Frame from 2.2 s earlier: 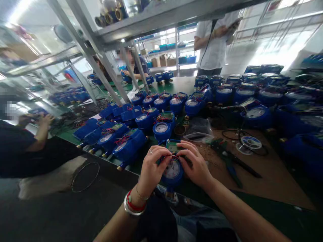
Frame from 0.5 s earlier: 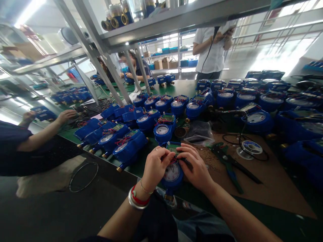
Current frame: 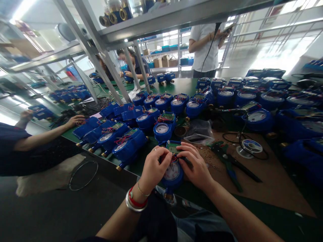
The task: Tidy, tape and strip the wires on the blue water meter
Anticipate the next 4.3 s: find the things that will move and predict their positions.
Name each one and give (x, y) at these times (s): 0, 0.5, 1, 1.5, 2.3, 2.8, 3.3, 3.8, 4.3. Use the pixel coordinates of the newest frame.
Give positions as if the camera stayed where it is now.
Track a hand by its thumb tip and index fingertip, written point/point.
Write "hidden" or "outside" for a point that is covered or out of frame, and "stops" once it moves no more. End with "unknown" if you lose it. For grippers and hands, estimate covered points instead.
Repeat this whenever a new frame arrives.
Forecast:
left hand: (171, 153)/(170, 160) (172, 156)/(172, 158) (174, 156)/(177, 157) (171, 170)/(168, 150) (164, 171)/(170, 157) (163, 170)/(170, 159) (164, 170)/(168, 156) (163, 170)/(170, 160) (163, 171)/(170, 160)
right hand: (181, 160)/(177, 158) (181, 160)/(177, 158) (181, 160)/(177, 157) (182, 160)/(179, 149) (180, 159)/(178, 150) unknown

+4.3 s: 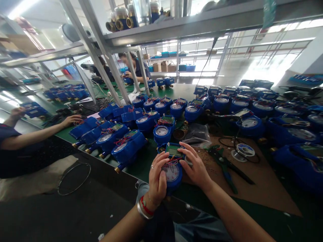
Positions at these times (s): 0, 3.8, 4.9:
black smartphone: hidden (212, 231) (202, 220)
left hand: (164, 171)/(170, 161) (198, 190)/(227, 220) (192, 179)/(231, 209)
right hand: (181, 160)/(178, 150) (213, 177)/(206, 178) (229, 163)/(208, 162)

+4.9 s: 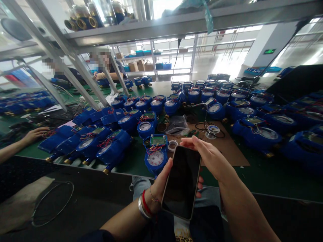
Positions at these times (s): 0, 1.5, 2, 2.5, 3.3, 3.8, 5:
blue water meter: (156, 155) (156, 155) (156, 155) (156, 155) (158, 156) (141, 167) (134, 156)
left hand: (172, 157)/(201, 170) (143, 182)/(162, 183) (143, 185)/(160, 183) (135, 171)/(145, 172) (150, 159)/(147, 151) (131, 174)/(130, 164) (121, 158)/(127, 150)

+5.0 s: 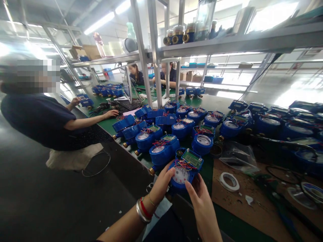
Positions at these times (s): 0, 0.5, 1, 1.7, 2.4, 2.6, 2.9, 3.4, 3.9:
left hand: (174, 168)/(177, 160) (175, 170)/(175, 161) (187, 186)/(183, 165) (184, 182)/(180, 162) (194, 203)/(195, 188) (217, 215)/(229, 203) (229, 184)/(230, 178) (228, 182)/(227, 180) (230, 187)/(232, 189)

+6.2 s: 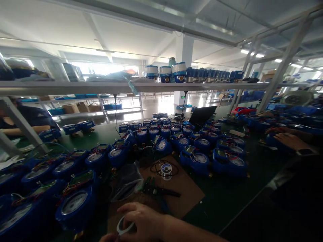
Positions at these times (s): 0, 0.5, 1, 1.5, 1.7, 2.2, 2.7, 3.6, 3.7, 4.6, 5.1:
white tape roll: (126, 225) (126, 224) (128, 226) (126, 225) (125, 226) (123, 227) (119, 230) (126, 232) (126, 233) (121, 238) (120, 224)
right hand: outside/(121, 232) (123, 241)/(121, 232) outside/(125, 235) (125, 241)/(124, 237) (126, 238)/(123, 238) (125, 237)/(122, 241) (122, 240)/(119, 238) (125, 238)/outside (126, 238)/outside (120, 238)/outside (126, 213)/(119, 219)

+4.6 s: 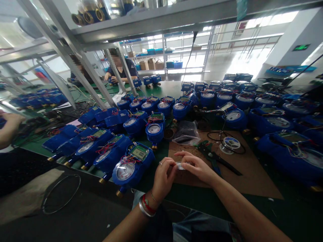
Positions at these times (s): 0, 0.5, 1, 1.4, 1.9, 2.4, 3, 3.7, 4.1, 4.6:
white tape roll: (182, 165) (182, 157) (183, 152) (179, 155) (182, 154) (180, 154) stops
right hand: (181, 164)/(183, 170) (187, 153)/(180, 154) (188, 153)/(183, 155) (188, 157)/(185, 157) (192, 166)/(192, 167) (188, 162)/(186, 165) (182, 165)/(180, 167) (182, 165)/(181, 168) (182, 164)/(179, 167) (183, 164)/(182, 168)

